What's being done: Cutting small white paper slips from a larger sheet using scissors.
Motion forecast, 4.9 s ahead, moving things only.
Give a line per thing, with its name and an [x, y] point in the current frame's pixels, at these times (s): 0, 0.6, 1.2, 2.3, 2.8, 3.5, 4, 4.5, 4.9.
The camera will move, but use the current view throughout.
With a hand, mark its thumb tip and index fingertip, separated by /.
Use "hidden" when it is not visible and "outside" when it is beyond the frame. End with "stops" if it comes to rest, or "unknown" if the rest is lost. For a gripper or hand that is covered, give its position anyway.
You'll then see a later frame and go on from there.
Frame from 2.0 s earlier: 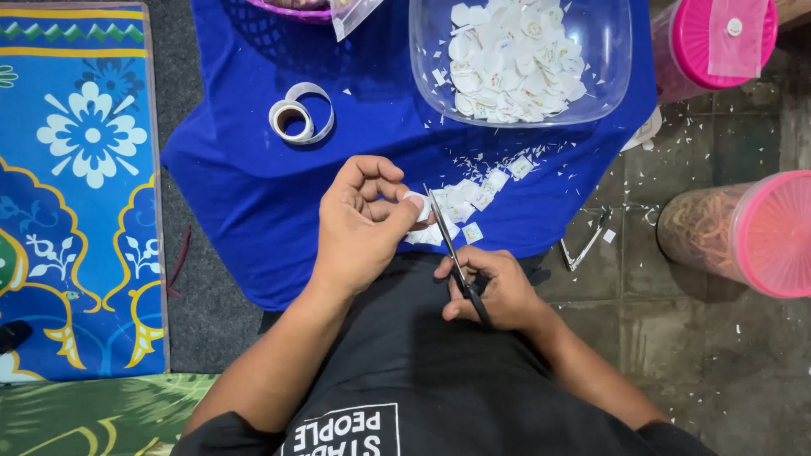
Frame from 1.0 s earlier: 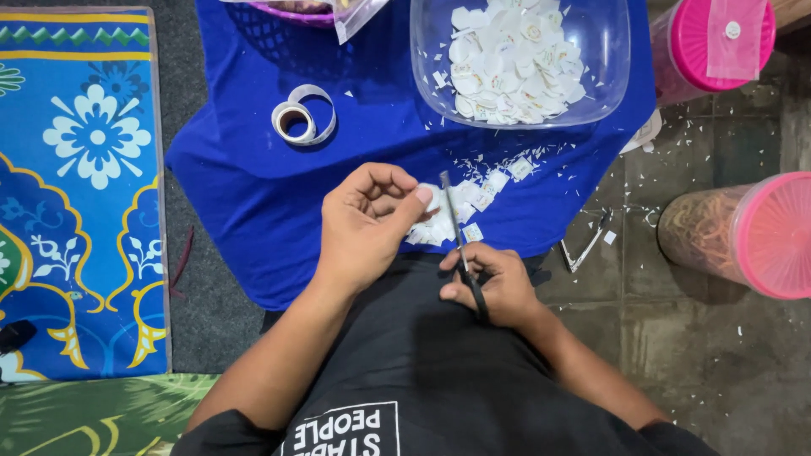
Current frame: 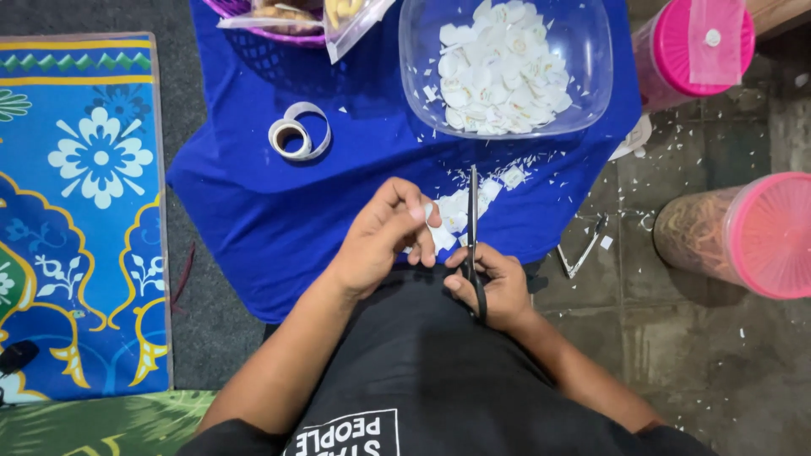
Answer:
black-handled scissors: [471, 253] [461, 246] [378, 297] [455, 239] [457, 232] [450, 233] [449, 233] [475, 218] [500, 198]
small rounded white paper slip: [424, 212] [420, 208] [331, 253] [431, 179] [428, 158] [430, 145] [429, 145] [459, 69] hidden
left hand: [416, 208]/[412, 206] [424, 214]/[422, 185] [328, 265]/[326, 250] [434, 177]/[429, 169] [424, 162]/[417, 157] [422, 151]/[418, 151] [423, 152]/[419, 152] [467, 83]/[443, 82] [489, 228]/[442, 244]
right hand: [447, 278]/[449, 264] [439, 267]/[442, 256] [354, 324]/[358, 309] [432, 281]/[437, 256] [435, 273]/[440, 249] [429, 268]/[436, 251] [426, 273]/[438, 255] [447, 254]/[450, 236] [488, 246]/[485, 225]

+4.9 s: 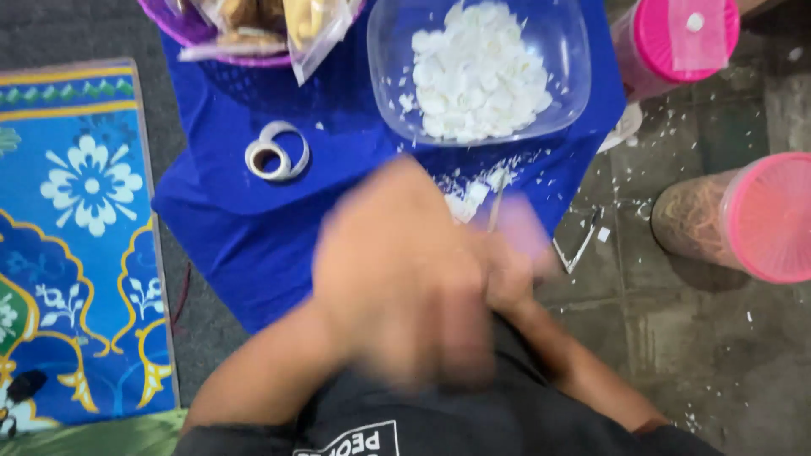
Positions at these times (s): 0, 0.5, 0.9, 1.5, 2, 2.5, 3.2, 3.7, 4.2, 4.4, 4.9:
black-handled scissors: [494, 215] [490, 248] [493, 247] [487, 246] [454, 252] [450, 253] [443, 252] [421, 250] [421, 245] [412, 244] [660, 153]
small white printed paper slip: hidden hidden hidden [404, 222] [420, 199] [426, 195] [423, 210] [393, 205] [396, 212] [396, 209] [417, 201]
left hand: [478, 258]/[429, 277] [459, 434]/[471, 438] [418, 239]/[418, 221] [400, 224]/[398, 207] [412, 203]/[412, 195] [420, 206]/[422, 205] [416, 216]/[418, 210] [390, 211]/[388, 194] [390, 213]/[388, 205] [392, 214]/[390, 201] [418, 206]/[419, 188]
right hand: [485, 265]/[481, 244] [464, 253]/[470, 248] [468, 251]/[473, 246] [463, 250]/[470, 244] [430, 301]/[434, 266] [418, 306]/[424, 270] [408, 301]/[418, 272] [408, 274]/[411, 250] [408, 268]/[413, 248] [405, 268]/[411, 249] [614, 135]/[619, 140]

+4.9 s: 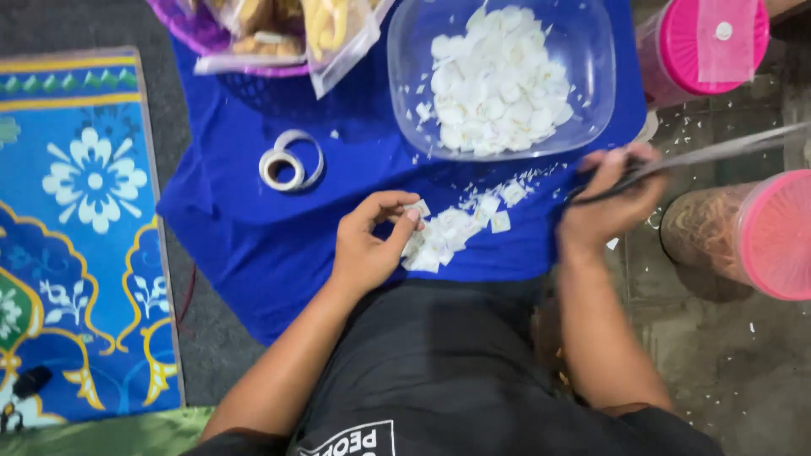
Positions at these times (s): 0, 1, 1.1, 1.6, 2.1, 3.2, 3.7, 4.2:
black-handled scissors: [665, 163] [661, 79] [663, 80] [672, 91] [691, 139] [430, 281] stops
small white printed paper slip: [417, 210] [379, 184] [381, 187] [383, 201] [380, 211] [407, 241] stops
left hand: [418, 215]/[420, 197] [374, 190]/[371, 178] [375, 194]/[373, 179] [376, 209]/[378, 193] [374, 217]/[375, 205] [408, 248]/[409, 250] stops
right hand: [618, 143]/[623, 149] [625, 100]/[642, 92] [627, 103]/[642, 95] [634, 111]/[650, 105] [637, 145]/[659, 138] [407, 337]/[410, 302] stops

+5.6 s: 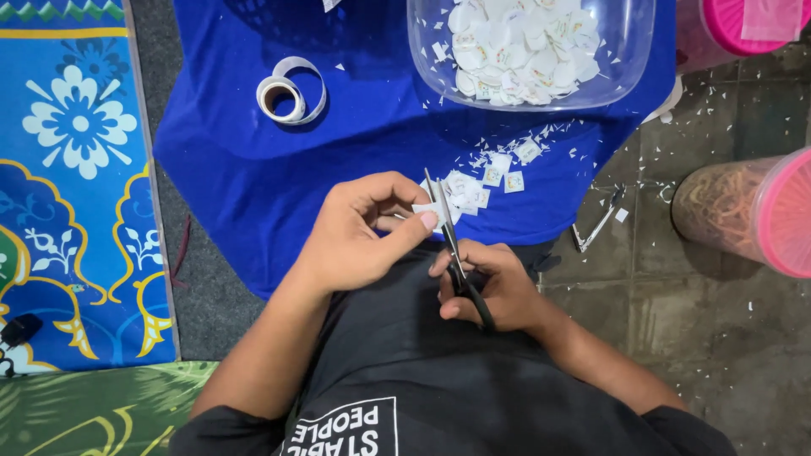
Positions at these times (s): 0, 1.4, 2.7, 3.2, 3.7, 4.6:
small white printed paper slip: [430, 215] [425, 205] [430, 198] [426, 196] [425, 201] [423, 193]
left hand: [427, 221]/[425, 210] [417, 207]/[413, 186] [424, 196]/[420, 181] [425, 201]/[418, 168] [421, 203]/[407, 164] [421, 198]/[401, 179]

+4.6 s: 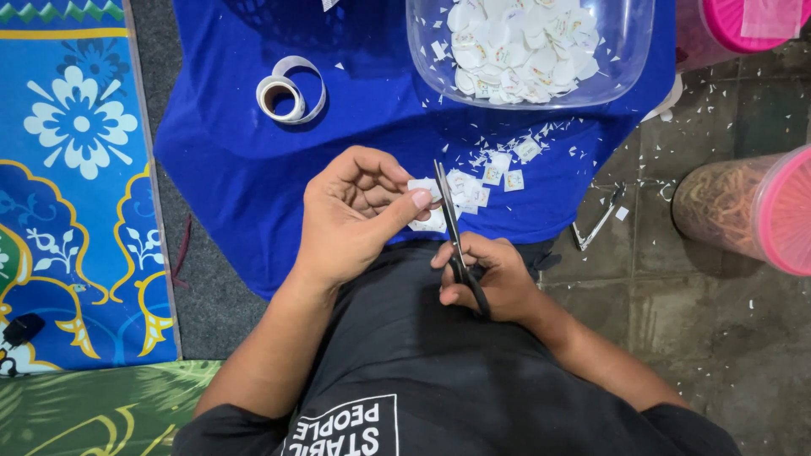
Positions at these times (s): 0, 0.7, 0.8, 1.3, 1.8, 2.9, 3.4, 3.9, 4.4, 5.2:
left hand: [422, 196]/[403, 177] [422, 195]/[420, 177] [421, 193]/[421, 176] [426, 195]/[411, 175] [424, 193]/[416, 176] [406, 201]/[397, 160] [409, 195]/[392, 167] [407, 194]/[408, 180] stops

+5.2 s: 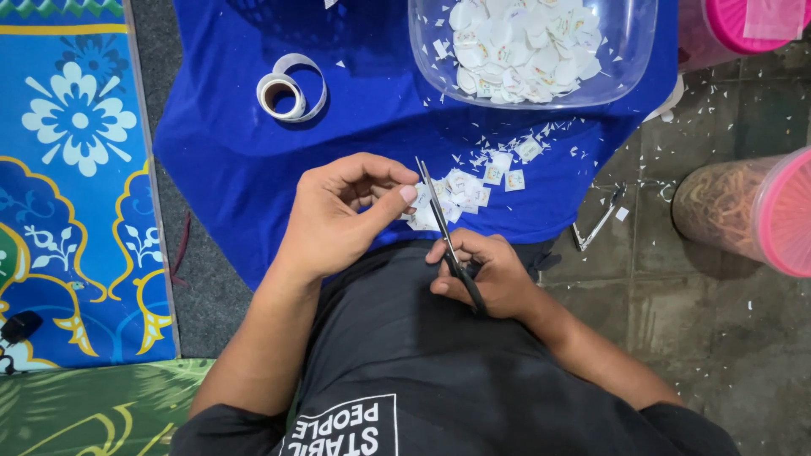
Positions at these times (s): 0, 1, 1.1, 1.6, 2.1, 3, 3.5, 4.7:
black-handled scissors: [446, 239] [446, 240] [445, 240] [445, 240] [446, 240] [463, 237] [456, 243] [456, 242]
small white printed paper slip: [417, 195] [416, 190] [416, 190] [419, 197] [418, 189] [431, 185] [428, 193] [428, 179]
left hand: [408, 193]/[411, 180] [404, 184]/[398, 168] [404, 185]/[399, 167] [406, 193]/[405, 169] [409, 184]/[405, 171] [427, 184]/[420, 162] [420, 191]/[408, 162] [420, 178]/[402, 174]
right hand: [432, 287]/[431, 261] [431, 288]/[431, 262] [431, 288]/[431, 263] [431, 290]/[429, 263] [430, 288]/[430, 262] [441, 286]/[437, 259] [439, 302]/[434, 266] [433, 294]/[433, 258]

